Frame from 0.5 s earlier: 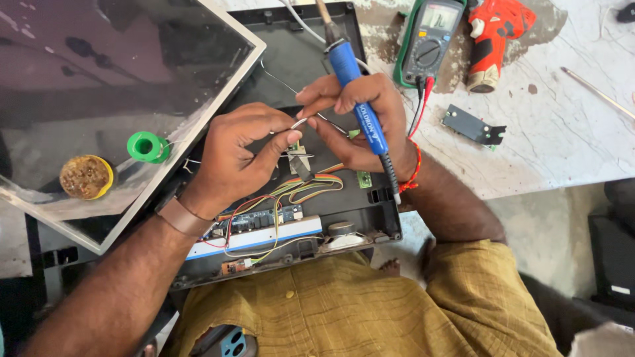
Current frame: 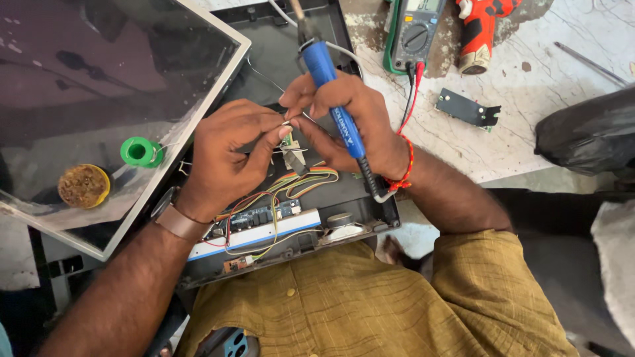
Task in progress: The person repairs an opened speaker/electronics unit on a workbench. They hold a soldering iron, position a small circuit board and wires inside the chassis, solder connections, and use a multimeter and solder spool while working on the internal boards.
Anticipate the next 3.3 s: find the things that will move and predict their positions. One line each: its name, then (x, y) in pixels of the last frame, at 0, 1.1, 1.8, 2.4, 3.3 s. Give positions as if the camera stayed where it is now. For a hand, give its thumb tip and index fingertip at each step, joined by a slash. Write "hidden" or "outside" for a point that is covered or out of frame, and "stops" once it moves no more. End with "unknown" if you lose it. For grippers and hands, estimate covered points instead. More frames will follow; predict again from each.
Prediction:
blue soldering iron: (329, 89) (365, 73) (337, 91) (298, 108) (297, 109)
thin white wire: (294, 119) (284, 108) hidden hidden hidden
left hand: (286, 129)/(287, 122) (284, 121)/(283, 123) (328, 186)/(339, 176) (327, 196)/(326, 193) (327, 194)/(328, 189)
right hand: (296, 121)/(317, 105) (309, 118)/(348, 73) (332, 95)/(325, 81) (283, 111)/(310, 107) (276, 107)/(274, 101)

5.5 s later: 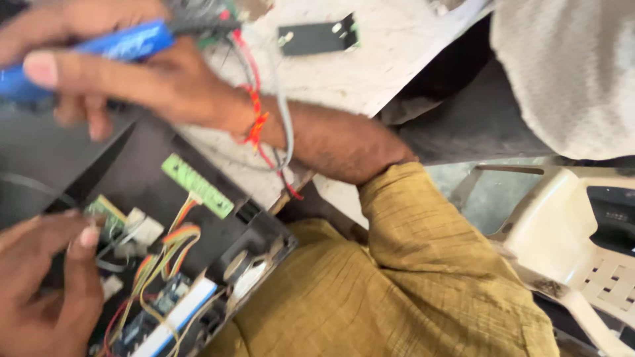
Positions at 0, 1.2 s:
blue soldering iron: (69, 60) (188, 70)
thin white wire: (87, 218) (71, 219)
left hand: (86, 246)/(92, 240) (85, 220)/(78, 227)
right hand: (44, 61)/(26, 64) (131, 116)/(108, 80)

